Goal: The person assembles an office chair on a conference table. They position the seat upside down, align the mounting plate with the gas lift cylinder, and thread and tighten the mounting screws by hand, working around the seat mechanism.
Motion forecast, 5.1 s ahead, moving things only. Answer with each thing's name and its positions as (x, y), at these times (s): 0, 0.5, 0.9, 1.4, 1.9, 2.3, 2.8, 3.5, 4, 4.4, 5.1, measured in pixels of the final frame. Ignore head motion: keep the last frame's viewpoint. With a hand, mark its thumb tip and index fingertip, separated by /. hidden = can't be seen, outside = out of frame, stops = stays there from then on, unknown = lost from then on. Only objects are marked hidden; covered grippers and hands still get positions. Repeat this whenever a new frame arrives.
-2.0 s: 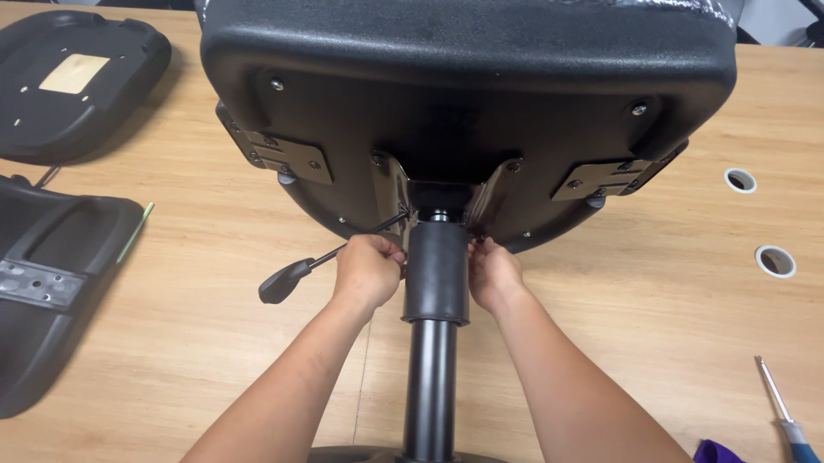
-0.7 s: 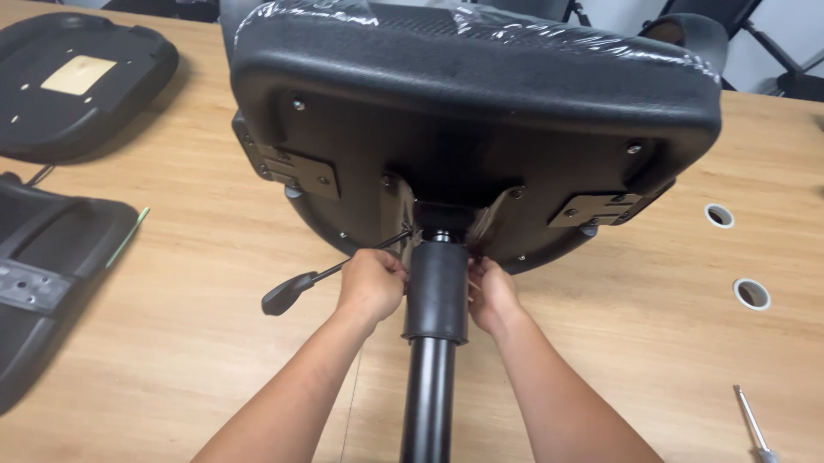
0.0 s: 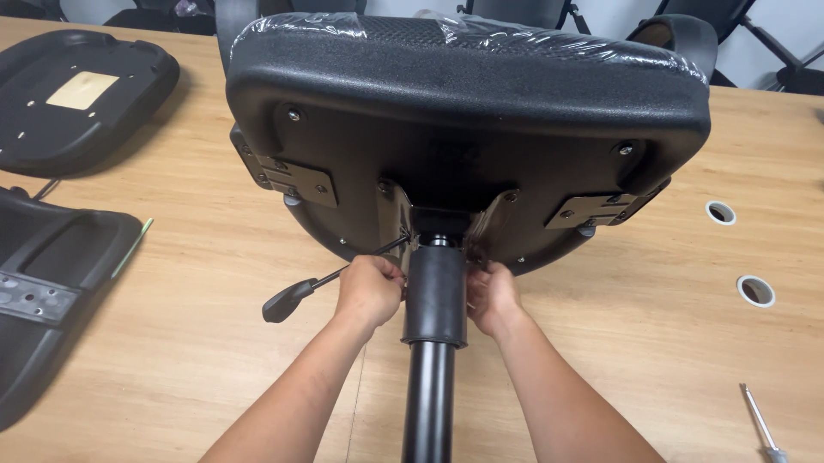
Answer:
left hand: (401, 279)/(403, 283) (397, 280)/(402, 285) (400, 279)/(402, 284) (395, 284)/(398, 287) (380, 268)/(378, 267) (391, 266)/(381, 266) (393, 267)/(377, 265) (391, 262)/(393, 266) (395, 260)/(386, 261) stops
right hand: (487, 261)/(466, 267) (486, 260)/(466, 267) (481, 259)/(468, 268) (488, 260)/(479, 267) (482, 266)/(477, 275) (485, 268)/(473, 271) (482, 271)/(480, 277) (482, 268)/(475, 276) stops

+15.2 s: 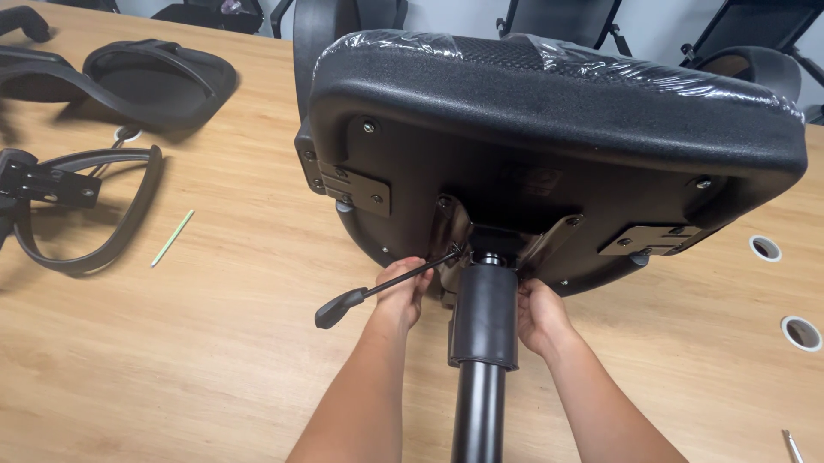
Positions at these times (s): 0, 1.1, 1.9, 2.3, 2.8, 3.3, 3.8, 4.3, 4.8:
left hand: (420, 260)/(419, 260) (433, 266)/(424, 264) (439, 265)/(432, 263) (429, 261)/(428, 260) (438, 266)/(429, 262) stops

